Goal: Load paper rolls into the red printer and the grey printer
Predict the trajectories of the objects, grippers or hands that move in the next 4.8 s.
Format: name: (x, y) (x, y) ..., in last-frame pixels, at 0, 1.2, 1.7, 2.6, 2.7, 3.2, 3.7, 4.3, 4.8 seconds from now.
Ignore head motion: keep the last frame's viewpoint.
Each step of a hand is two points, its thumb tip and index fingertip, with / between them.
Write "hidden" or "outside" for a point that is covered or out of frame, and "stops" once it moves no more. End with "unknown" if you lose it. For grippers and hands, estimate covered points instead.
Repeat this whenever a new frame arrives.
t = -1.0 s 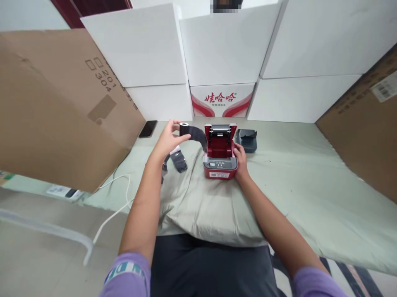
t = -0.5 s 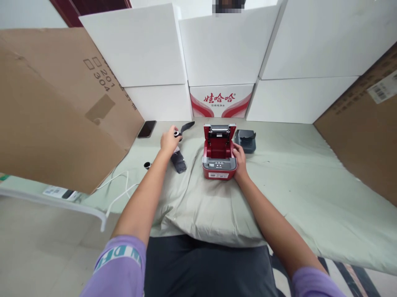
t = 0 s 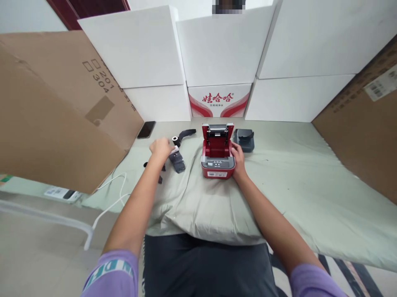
red printer: (218, 159) (217, 159) (218, 161) (218, 160) (218, 161) (218, 162) (218, 160) (218, 161) (291, 154)
white paper roll with black tail: (174, 150) (204, 137) (220, 147) (221, 155) (221, 155) (221, 155) hidden hidden hidden
left hand: (176, 147)/(170, 144) (204, 140)/(205, 135) (217, 148)/(221, 145) (219, 167)/(223, 164) (221, 169)/(222, 165) (204, 150)/(206, 150) (208, 152)/(206, 141) (209, 167)/(204, 150) (285, 177)/(268, 136)
right hand: (233, 147)/(231, 143) (233, 147)/(231, 143) (233, 147)/(231, 143) (230, 146)/(233, 132) (230, 145)/(233, 131) (237, 146)/(233, 142) (229, 153)/(230, 138) (229, 160)/(227, 150) (310, 157)/(304, 151)

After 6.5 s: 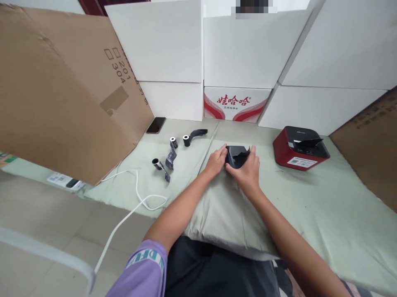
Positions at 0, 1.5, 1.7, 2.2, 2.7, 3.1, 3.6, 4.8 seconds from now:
small grey printer: (237, 158) (235, 166) stops
left hand: (227, 150)/(229, 145) (223, 161)/(230, 150) stops
right hand: (228, 164)/(255, 145) (247, 167)/(251, 157) (247, 167)/(251, 158) (248, 167)/(250, 158) (248, 165)/(249, 157) (252, 163)/(250, 157) (249, 156)/(243, 150) (238, 161)/(239, 156)

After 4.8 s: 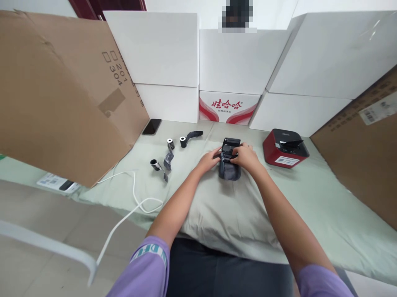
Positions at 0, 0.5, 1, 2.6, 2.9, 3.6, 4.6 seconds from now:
thin black paper roll: (156, 165) (156, 165) (156, 165) (176, 147) (228, 150) (229, 158) hidden
white paper roll with long black tail: (228, 157) (237, 137) (193, 135) hidden (190, 149) stops
left hand: (219, 159)/(222, 146) (219, 159)/(223, 147) (218, 158)/(222, 149) (220, 159)/(223, 149) (220, 158)/(224, 147) (224, 164)/(229, 157) (225, 154)/(229, 152)
right hand: (232, 160)/(232, 155) (237, 142)/(236, 128) (191, 140)/(191, 127) (180, 151)/(180, 143) (232, 154)/(232, 149) (233, 159)/(232, 155) (235, 156)/(234, 151)

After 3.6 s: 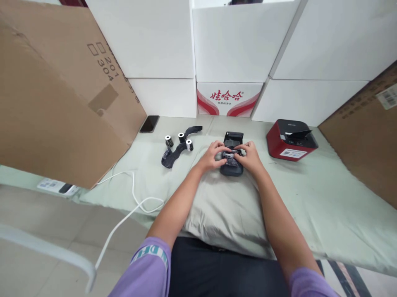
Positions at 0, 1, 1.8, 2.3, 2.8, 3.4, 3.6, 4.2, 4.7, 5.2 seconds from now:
small grey printer: (232, 160) (232, 161) (232, 162) (232, 162) (232, 163) (232, 162) (232, 163) (231, 159) (256, 138) (256, 139)
left hand: (226, 160)/(231, 152) (226, 149)/(230, 147) (228, 155)/(229, 142) (228, 154)/(229, 144) (229, 155)/(229, 142) (226, 158)/(229, 144) (224, 160)/(230, 145) (218, 155)/(222, 140) stops
right hand: (235, 154)/(233, 149) (236, 151)/(236, 145) (236, 153)/(235, 145) (237, 154)/(233, 146) (237, 154)/(233, 145) (238, 154)/(233, 147) (237, 153)/(233, 146) (220, 168)/(247, 154) (246, 146)/(268, 137) (255, 142)/(276, 132)

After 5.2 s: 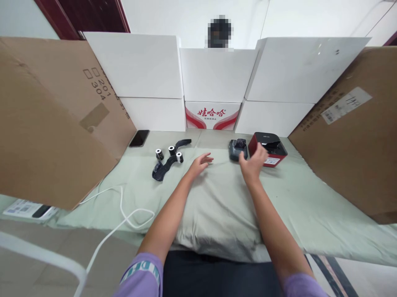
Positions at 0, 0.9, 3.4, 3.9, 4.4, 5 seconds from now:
red printer: (269, 148) (277, 146) (216, 172) stops
left hand: (208, 165)/(211, 154) (211, 163)/(213, 154) (204, 176)/(207, 152) (205, 176)/(205, 151) (205, 176)/(207, 153) (205, 165)/(206, 157)
right hand: (238, 152)/(254, 143) (260, 155)/(290, 145) (231, 154)/(222, 154) unknown

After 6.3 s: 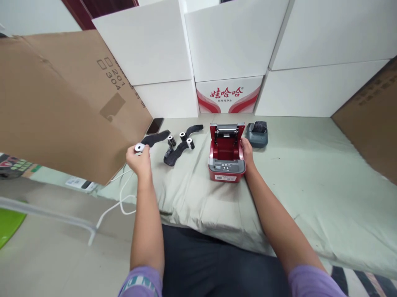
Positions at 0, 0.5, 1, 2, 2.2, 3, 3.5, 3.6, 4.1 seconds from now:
white paper roll with black tail: (140, 149) (148, 159) stops
dark paper roll with white end: (171, 141) (171, 141) (171, 138) (231, 138) (228, 149) (226, 154) hidden hidden hidden
left hand: (149, 145)/(143, 145) (151, 155)/(138, 154) (173, 142)/(172, 136) (225, 136)/(223, 132) (225, 151)/(221, 144) (228, 175)/(232, 159) (225, 158)/(224, 157) (225, 155)/(224, 156) (215, 154)/(213, 136)
right hand: (243, 138)/(237, 140) (242, 137)/(238, 140) (242, 137)/(237, 141) (242, 137)/(237, 140) (242, 137)/(237, 139) (242, 138)/(239, 133) (246, 139)/(242, 140) (241, 143)/(241, 144) (238, 150)/(237, 136)

